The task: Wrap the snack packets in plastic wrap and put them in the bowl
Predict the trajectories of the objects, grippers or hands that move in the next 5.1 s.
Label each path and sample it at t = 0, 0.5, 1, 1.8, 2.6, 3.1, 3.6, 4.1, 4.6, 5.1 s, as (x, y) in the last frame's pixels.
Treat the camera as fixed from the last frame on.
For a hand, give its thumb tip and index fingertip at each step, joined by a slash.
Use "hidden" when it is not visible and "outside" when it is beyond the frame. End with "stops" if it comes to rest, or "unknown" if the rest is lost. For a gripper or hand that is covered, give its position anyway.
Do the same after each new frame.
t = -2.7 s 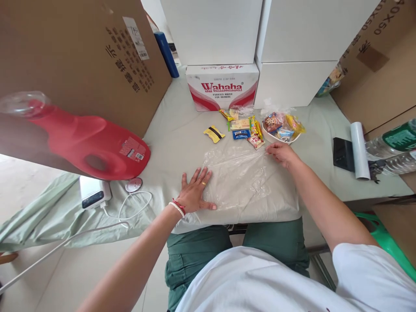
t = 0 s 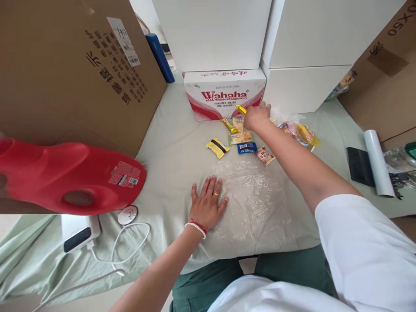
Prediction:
yellow snack stick packets: (242, 110) (224, 125) (252, 189) (248, 185) (241, 189) (253, 187) (284, 172) (259, 202) (268, 218) (298, 269)
clear plastic wrap sheet: (252, 204) (248, 203) (256, 215) (258, 216) (249, 216) (256, 213) (252, 200) (250, 201) (253, 202) (258, 207)
left hand: (225, 198)/(222, 181) (229, 200)/(220, 180) (228, 198)/(220, 178) (228, 198)/(219, 179) (229, 198)/(220, 179) (231, 199)/(220, 178) (232, 201)/(217, 178) (232, 201)/(219, 179) (233, 204)/(219, 179) (235, 205)/(219, 179)
right hand: (239, 117)/(249, 116) (233, 128)/(234, 122) (262, 199)/(261, 187) (259, 167)/(256, 157) (246, 196)/(239, 182) (259, 196)/(254, 185) (287, 181)/(288, 173) (265, 215)/(259, 206) (281, 231)/(270, 219) (318, 284)/(307, 271)

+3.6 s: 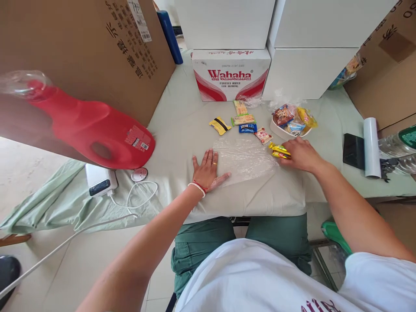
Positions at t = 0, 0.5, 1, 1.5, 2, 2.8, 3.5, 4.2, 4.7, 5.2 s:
yellow snack stick packets: (280, 152) (254, 174) (260, 187) (280, 226) (249, 162) (240, 164) (248, 166) (248, 166) (247, 163) (240, 162)
clear plastic wrap sheet: (246, 163) (243, 164) (246, 165) (250, 170) (253, 173) (250, 167) (247, 161) (247, 161) (248, 155) (240, 161)
right hand: (282, 159)/(284, 152) (258, 183)/(253, 177) (269, 195)/(262, 187) (295, 234)/(288, 226) (253, 170)/(252, 162) (241, 173)/(238, 160) (266, 197)/(262, 188) (266, 144)/(265, 139) (248, 147)/(246, 148) (248, 169)/(236, 163)

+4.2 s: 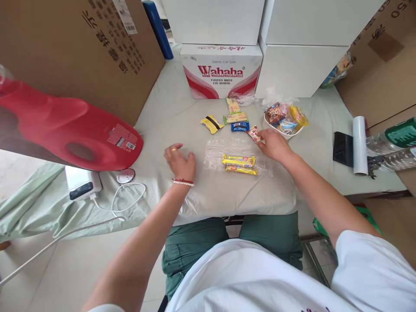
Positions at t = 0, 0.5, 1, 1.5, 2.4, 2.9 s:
yellow snack stick packets: (239, 165) (239, 162) (232, 161) (233, 159) (239, 161) (227, 157)
clear plastic wrap sheet: (234, 158) (238, 154) (229, 160) (231, 159) (244, 163) (227, 158)
left hand: (190, 153)/(183, 147) (229, 168)/(235, 161) (216, 158)/(219, 153) (211, 149)/(210, 151) (237, 174)/(245, 164) (235, 178)/(244, 167)
right hand: (258, 142)/(257, 137) (240, 146)/(238, 146) (239, 168)/(227, 162) (235, 169)/(223, 165) (256, 164)/(256, 164) (235, 155)/(234, 157)

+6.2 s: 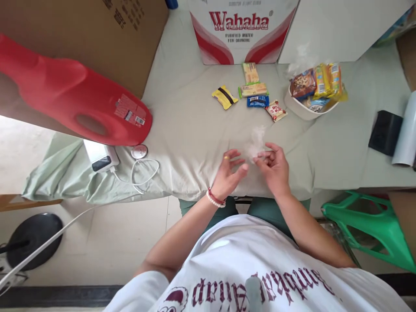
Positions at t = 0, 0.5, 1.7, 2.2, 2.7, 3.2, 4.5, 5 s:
left hand: (245, 165)/(238, 155) (229, 150)/(227, 152) unknown
right hand: (256, 158)/(264, 148) (283, 152)/(284, 152) (240, 173)/(237, 160) (246, 178)/(241, 166) (253, 181)/(247, 170) (277, 164)/(271, 162) (246, 161)/(239, 159) (221, 181)/(216, 169)

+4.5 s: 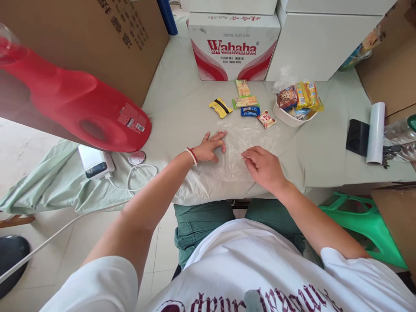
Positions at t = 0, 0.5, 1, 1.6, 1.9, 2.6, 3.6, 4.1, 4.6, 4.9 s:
green-edged cracker packets: (244, 98) (244, 98) (244, 98) (244, 98) (244, 98) (244, 98) (244, 98) (243, 97) (243, 87) (238, 83)
clear plastic wrap sheet: (248, 152) (250, 153) (238, 149) (247, 151) (244, 146) (244, 149) (246, 161) (245, 160) (247, 153) (247, 157)
white bowl of snacks: (296, 108) (296, 108) (296, 108) (296, 105) (302, 112) (296, 93) stops
left hand: (217, 159)/(224, 153) (225, 146)/(228, 141) (227, 147)/(222, 132) (230, 150)/(223, 133) stops
right hand: (241, 162)/(235, 161) (218, 184)/(212, 172) (241, 154)/(240, 141) (295, 123)/(296, 116) (301, 129)/(301, 132) (296, 108)/(294, 109) (257, 110)/(255, 111) (250, 101)/(249, 103) (242, 75)/(249, 87) (238, 76)/(247, 86)

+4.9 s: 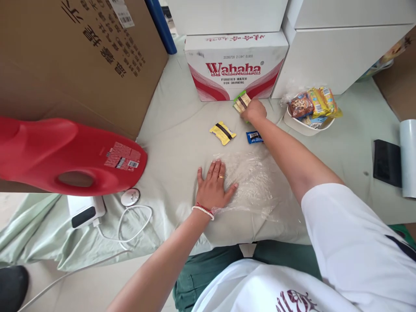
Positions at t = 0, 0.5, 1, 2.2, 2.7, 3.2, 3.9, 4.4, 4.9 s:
green-edged cracker packets: (242, 103) (311, 149) (323, 169) (281, 198) (245, 186) (249, 194) (249, 194) (251, 192) (239, 190)
clear plastic wrap sheet: (257, 191) (255, 184) hidden (254, 192) (253, 191) (247, 187) (243, 176) (243, 175) (248, 183)
right hand: (242, 96)/(252, 105) (312, 157)/(319, 148) (325, 177)/(334, 161) (285, 204)/(278, 184) (250, 195)/(241, 174) (269, 216)/(262, 190) (277, 176)/(272, 172) (246, 159)/(242, 145) (253, 194)/(241, 189)

